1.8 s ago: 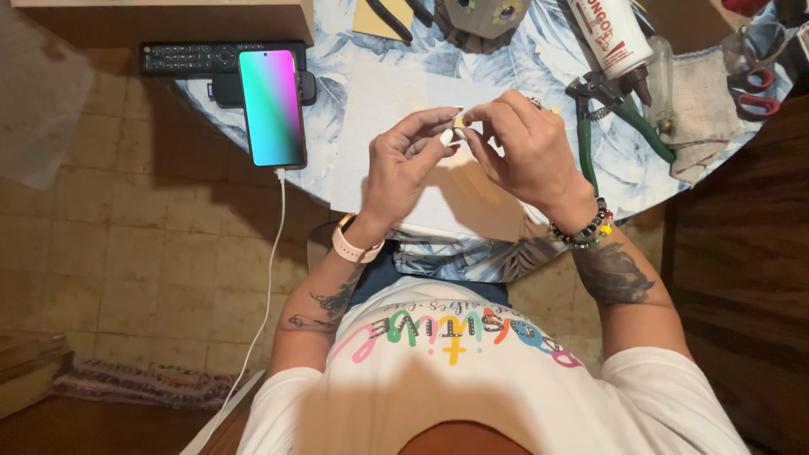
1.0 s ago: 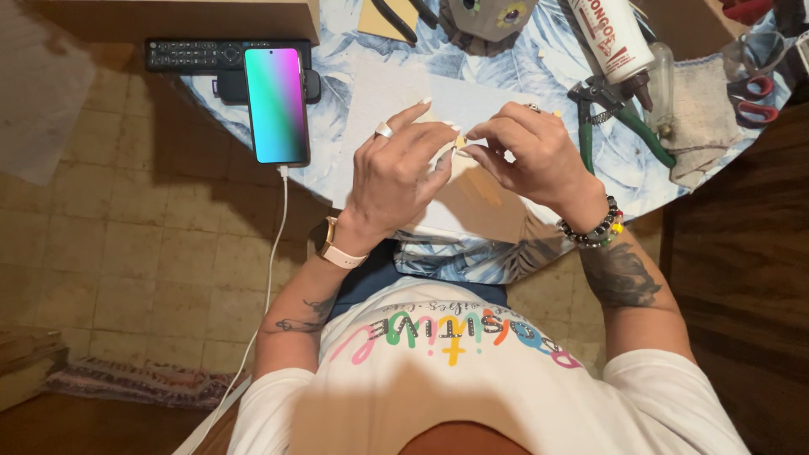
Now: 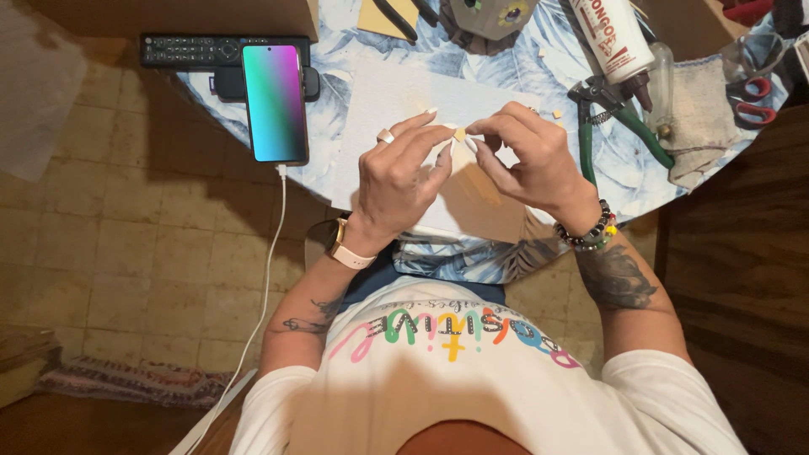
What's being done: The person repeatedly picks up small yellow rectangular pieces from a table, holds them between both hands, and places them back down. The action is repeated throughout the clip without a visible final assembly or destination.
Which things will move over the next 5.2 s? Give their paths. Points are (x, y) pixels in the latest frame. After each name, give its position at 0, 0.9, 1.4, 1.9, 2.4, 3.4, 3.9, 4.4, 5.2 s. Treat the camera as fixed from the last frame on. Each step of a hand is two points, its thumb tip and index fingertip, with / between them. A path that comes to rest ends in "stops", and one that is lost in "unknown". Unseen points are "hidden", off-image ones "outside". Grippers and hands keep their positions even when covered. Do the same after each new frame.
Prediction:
left hand: (448, 148)/(452, 136) (453, 151)/(455, 134) (466, 237)/(462, 190) (462, 247)/(457, 195) (463, 251)/(457, 195) stops
right hand: (476, 136)/(470, 131) (466, 129)/(466, 151) (457, 127)/(456, 126) (463, 169)/(473, 164) (412, 110)/(421, 108) (490, 196)/(497, 194) (442, 146)/(449, 133) (415, 111)/(425, 111) (434, 130)/(442, 124)

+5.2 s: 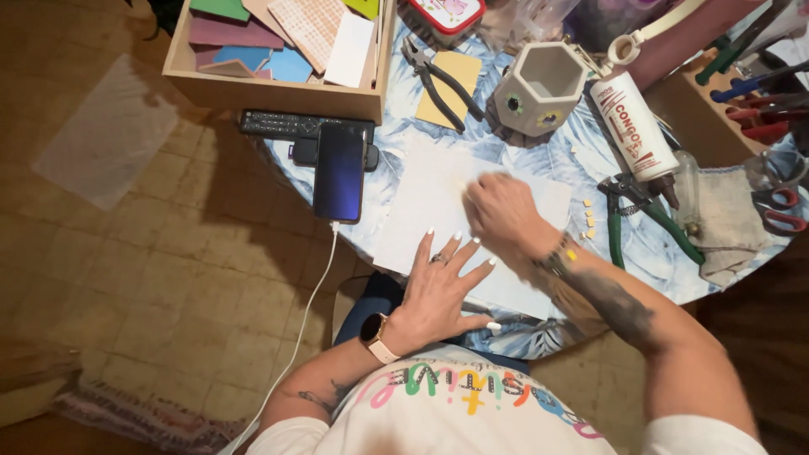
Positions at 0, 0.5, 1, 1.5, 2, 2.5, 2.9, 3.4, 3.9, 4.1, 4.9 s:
left hand: (490, 324)/(491, 265) (499, 264)/(488, 213) (478, 226)/(485, 190) (475, 222)/(486, 196) (465, 208)/(473, 183) (462, 211)/(469, 186) (486, 278)/(487, 239) (479, 291)/(481, 252) (479, 291)/(481, 252) (479, 291)/(481, 250) (480, 231)/(472, 186)
right hand: (472, 208)/(480, 204) (511, 219)/(512, 230) (484, 196)/(472, 212) (485, 201)/(475, 217) (482, 191)/(467, 211) (478, 193)/(465, 213) (492, 209)/(500, 211) (503, 239)/(509, 230) (458, 187)/(468, 185) (491, 227)/(497, 218) (478, 196)/(467, 212)

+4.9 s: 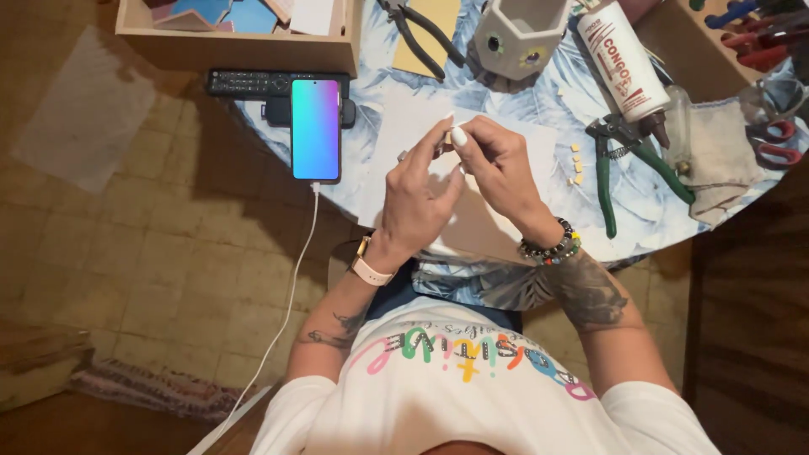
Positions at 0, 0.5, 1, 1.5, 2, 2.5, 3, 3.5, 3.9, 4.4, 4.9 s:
small yellow rectangular tile: (449, 138) (452, 139) (455, 145) (455, 151) (456, 150) (460, 158) hidden hidden hidden hidden hidden
left hand: (459, 169)/(447, 120) (451, 157)/(448, 134) (449, 162)/(453, 137) (450, 165)/(455, 141) (451, 166)/(452, 144) (455, 178)/(450, 148) (473, 254)/(475, 215) (479, 265)/(473, 214) stops
right hand: (453, 130)/(444, 149) (461, 133)/(452, 151) (462, 140)/(455, 162) (460, 146)/(459, 173) (468, 144)/(462, 172) (465, 149)/(461, 173) (505, 206)/(513, 203) (480, 183)/(487, 182) (469, 164)/(478, 160) (520, 226)/(524, 220) (466, 158)/(477, 155)

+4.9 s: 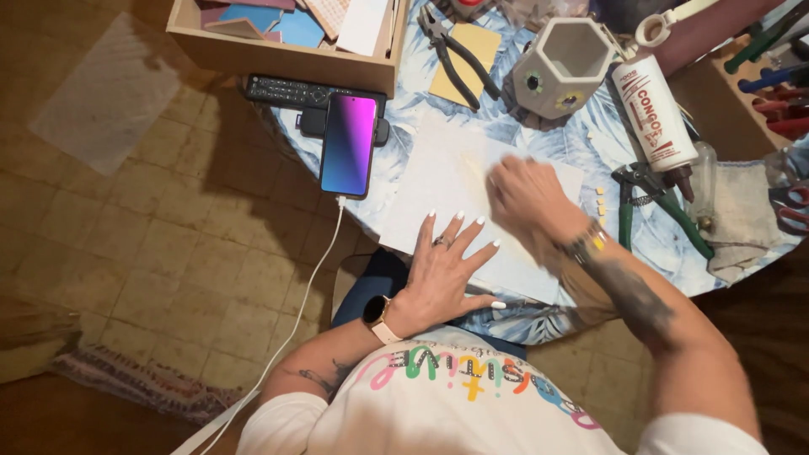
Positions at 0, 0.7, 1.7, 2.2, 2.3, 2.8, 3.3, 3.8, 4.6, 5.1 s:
small yellow rectangular tile: hidden hidden (494, 192) (492, 193) (493, 195) (492, 200) (494, 209) hidden hidden hidden
left hand: (497, 305)/(496, 247) (498, 306)/(496, 247) (489, 223)/(495, 186) (491, 214)/(495, 182) (488, 214)/(493, 185) (488, 214)/(497, 189) (490, 223)/(503, 193) (497, 285)/(494, 241) (489, 284)/(490, 240) (488, 284)/(490, 241)
right hand: (493, 191)/(503, 189) (488, 179)/(498, 179) (501, 190)/(487, 211) (503, 189)/(487, 214) (508, 191)/(487, 217) (510, 194)/(491, 222) (500, 203)/(493, 225) (484, 183)/(491, 182) (512, 225)/(521, 220) (536, 262)/(541, 257)

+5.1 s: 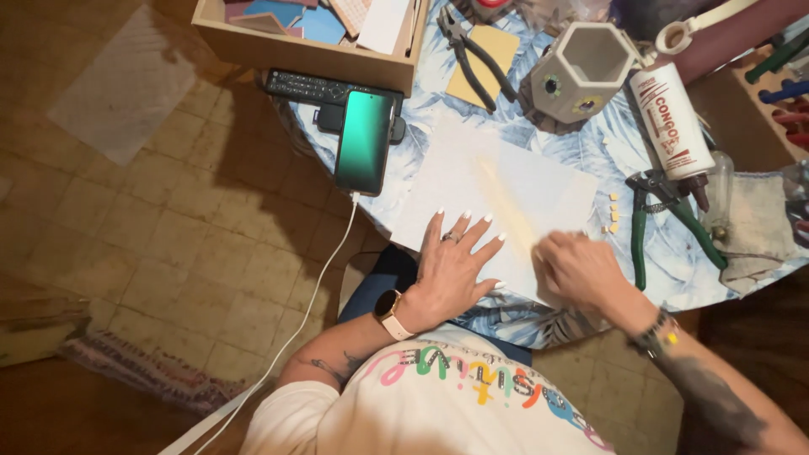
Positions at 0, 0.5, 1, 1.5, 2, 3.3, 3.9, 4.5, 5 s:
small yellow rectangular tile: hidden (528, 207) (519, 213) (516, 220) hidden hidden (514, 235) (512, 239) hidden
left hand: (497, 284)/(501, 241) (516, 234)/(518, 193) (512, 228)/(523, 210) (511, 232)/(526, 212) (506, 283)/(511, 252) (500, 302)/(504, 254) (504, 257)/(512, 227) (501, 254)/(512, 230) (514, 261)/(525, 232)
right hand: (545, 265)/(551, 260) (537, 205)/(519, 213) (524, 214)/(506, 228) (525, 215)/(511, 235) (512, 195)/(519, 199) (518, 248)/(526, 242) (520, 234)/(510, 245) (524, 240)/(505, 249) (554, 241)/(546, 244)

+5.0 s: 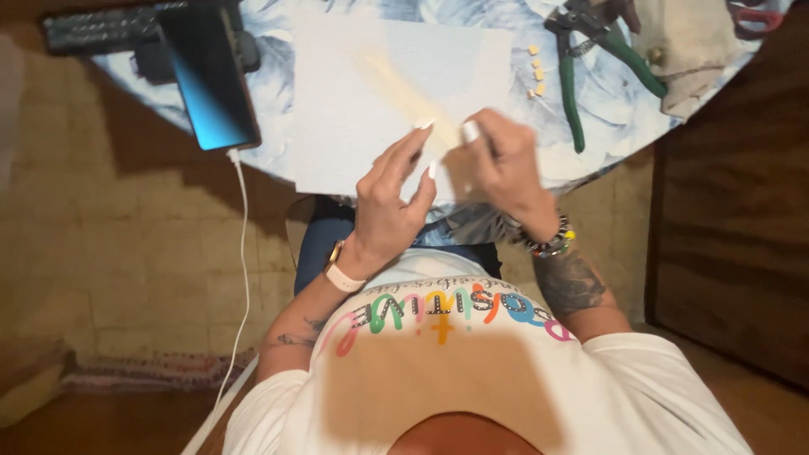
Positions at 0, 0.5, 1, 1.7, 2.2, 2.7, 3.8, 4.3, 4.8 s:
left hand: (429, 170)/(428, 132) (424, 159)/(428, 122) (420, 149)/(427, 117) (419, 122)/(422, 87) (421, 126)/(423, 95) (423, 132)/(426, 109) (426, 196)/(417, 147) (425, 198)/(415, 146) (434, 207)/(417, 149)
right hand: (472, 127)/(466, 132) (553, 41)/(562, 44) outside (450, 105)/(441, 101) (447, 109)/(445, 93) (444, 106)/(432, 125) (360, 53)/(381, 53) (449, 143)/(463, 152) (338, 36)/(362, 48)

